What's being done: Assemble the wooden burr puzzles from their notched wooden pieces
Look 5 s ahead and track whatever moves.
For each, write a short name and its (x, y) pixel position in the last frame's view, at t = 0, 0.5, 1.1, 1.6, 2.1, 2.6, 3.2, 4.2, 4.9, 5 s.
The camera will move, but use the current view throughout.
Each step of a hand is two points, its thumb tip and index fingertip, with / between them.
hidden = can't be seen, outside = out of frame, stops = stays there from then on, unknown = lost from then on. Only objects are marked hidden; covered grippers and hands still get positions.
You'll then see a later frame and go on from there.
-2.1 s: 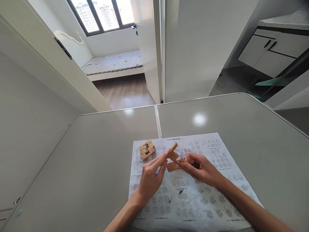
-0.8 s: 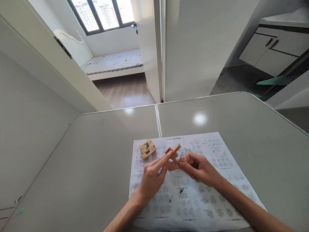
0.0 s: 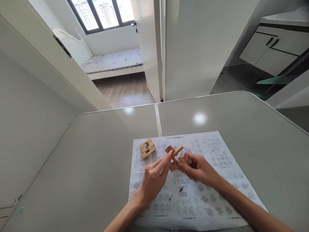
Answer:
pair of crossed brown wooden slats: (173, 155) (174, 155) (174, 155) (174, 156) (173, 156) (168, 151) (169, 152) (170, 158) (171, 161) (171, 162)
brown slotted wooden slat: (177, 164) (177, 164) (177, 164) (177, 164) (177, 164) (177, 164) (179, 167) (184, 151) (182, 154) (181, 155)
left hand: (168, 163)/(173, 152) (169, 164)/(175, 153) (169, 164)/(174, 153) (169, 164)/(174, 153) (168, 163)/(174, 153) (164, 156)/(164, 145) (164, 155)/(165, 146) (166, 158)/(170, 151) (167, 160)/(171, 155) (167, 160)/(171, 156)
right hand: (179, 163)/(190, 169) (179, 163)/(190, 169) (179, 164)/(190, 169) (179, 164)/(190, 169) (181, 163)/(190, 170) (181, 163)/(180, 158) (178, 171)/(179, 165) (190, 153)/(181, 150) (188, 157)/(181, 156) (188, 158)/(181, 157)

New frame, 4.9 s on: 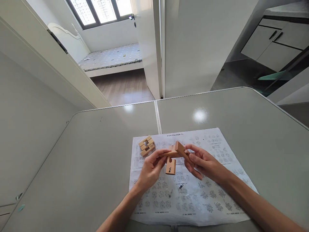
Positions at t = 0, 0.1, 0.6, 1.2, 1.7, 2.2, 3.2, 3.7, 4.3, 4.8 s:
pair of crossed brown wooden slats: (171, 159) (171, 159) (175, 161) (176, 164) (179, 163) stops
brown slotted wooden slat: (182, 151) (182, 153) (179, 153) (177, 159) (179, 156) (177, 157) stops
left hand: (167, 157)/(171, 152) (167, 157)/(171, 153) (167, 161)/(172, 148) (183, 186)/(175, 148) (176, 171)/(175, 150) (176, 169)/(180, 153) (186, 190)/(180, 153) (186, 191)/(180, 153) (187, 190)/(176, 159) (187, 189)/(175, 159)
right hand: (188, 154)/(181, 153) (188, 155)/(181, 154) (187, 156)/(180, 153) (186, 159)/(182, 160) (188, 156)/(185, 159) (187, 156)/(184, 159) (187, 156)/(185, 159) (186, 157)/(185, 159) stops

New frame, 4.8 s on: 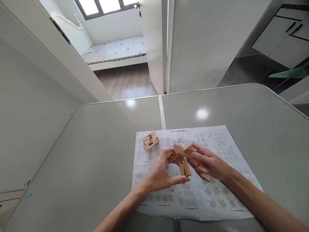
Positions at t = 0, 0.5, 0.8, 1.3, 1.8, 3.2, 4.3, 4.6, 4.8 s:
left hand: (190, 184)/(179, 154) (190, 185)/(180, 151) (191, 183)/(185, 152) (190, 182)/(182, 146) (190, 181)/(178, 143) (177, 166)/(178, 145) (194, 186)/(185, 148) (194, 184)/(188, 155) (193, 182)/(187, 156)

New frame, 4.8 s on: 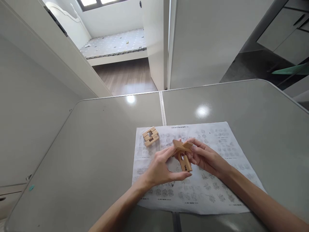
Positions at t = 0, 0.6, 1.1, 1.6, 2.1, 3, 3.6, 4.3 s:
pair of crossed brown wooden slats: (183, 157) (183, 156) (182, 155) (182, 156) (182, 156) (181, 158) (180, 156) (209, 124)
brown slotted wooden slat: (180, 146) (180, 146) (181, 147) (180, 147) (178, 148) (175, 153) (174, 153) (208, 120)
left hand: (193, 177)/(187, 152) (191, 173)/(187, 154) (187, 168)/(178, 138) (177, 153)/(180, 142) (190, 174)/(181, 140) (191, 180)/(180, 142) (189, 177)/(179, 142) (176, 151)/(178, 144)
right hand: (191, 146)/(185, 146) (191, 146)/(185, 146) (191, 147)/(188, 148) (191, 147)/(186, 147) (190, 148)/(181, 142) (186, 153)/(181, 154) (186, 157)/(180, 163) (208, 128)/(204, 128)

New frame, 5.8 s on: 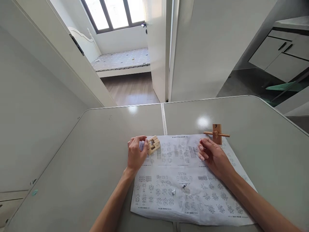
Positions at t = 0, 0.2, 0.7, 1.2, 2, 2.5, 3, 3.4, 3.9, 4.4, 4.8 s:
pale notched wooden block: (151, 140) (154, 144) (167, 155) (168, 154) (162, 146) stops
pale notched wooden block: (153, 144) (156, 148) (172, 155) (173, 155) (173, 155) (173, 155) (176, 161) (175, 162) (176, 162) (177, 164) (177, 165)
pale notched wooden block: (155, 149) (159, 152) (179, 160) (179, 160) (185, 154) (185, 153) (188, 153) (194, 157) (183, 162) (178, 162) (176, 161)
left hand: (146, 141)/(147, 140) (152, 144)/(151, 142) (168, 160)/(167, 148) (173, 169)/(169, 148) (165, 155)/(161, 140) (175, 168)/(170, 144) (176, 170)/(178, 152) (180, 173)/(177, 149) (181, 173)/(177, 153) (183, 176)/(178, 155) (184, 178)/(178, 156)
right hand: (203, 140)/(201, 144) (197, 145)/(196, 149) (184, 160)/(183, 155) (180, 170)/(175, 151) (182, 163)/(181, 145) (182, 162)/(182, 145) (184, 161)/(187, 145) (190, 149)/(186, 150) (189, 159)/(184, 158) (183, 164)/(180, 160) (183, 164)/(183, 161)

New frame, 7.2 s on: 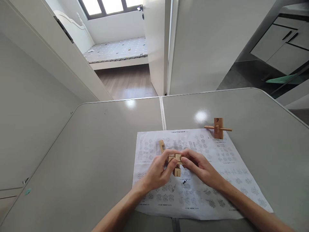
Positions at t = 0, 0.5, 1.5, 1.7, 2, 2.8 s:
pale notched wooden block: (162, 146) (162, 146) (162, 146) (165, 151) (177, 155) (182, 156)
pale notched wooden block: (177, 167) (176, 171) (156, 146) (157, 146) (164, 148) (176, 161)
pale notched wooden block: (176, 159) (177, 163) (156, 142) (157, 141) (165, 145) (173, 155)
right hand: (182, 159)/(180, 164) (181, 162)/(178, 169) (183, 154)/(177, 155) (181, 157)/(178, 158) (179, 160)/(177, 149) (184, 151)/(185, 160)

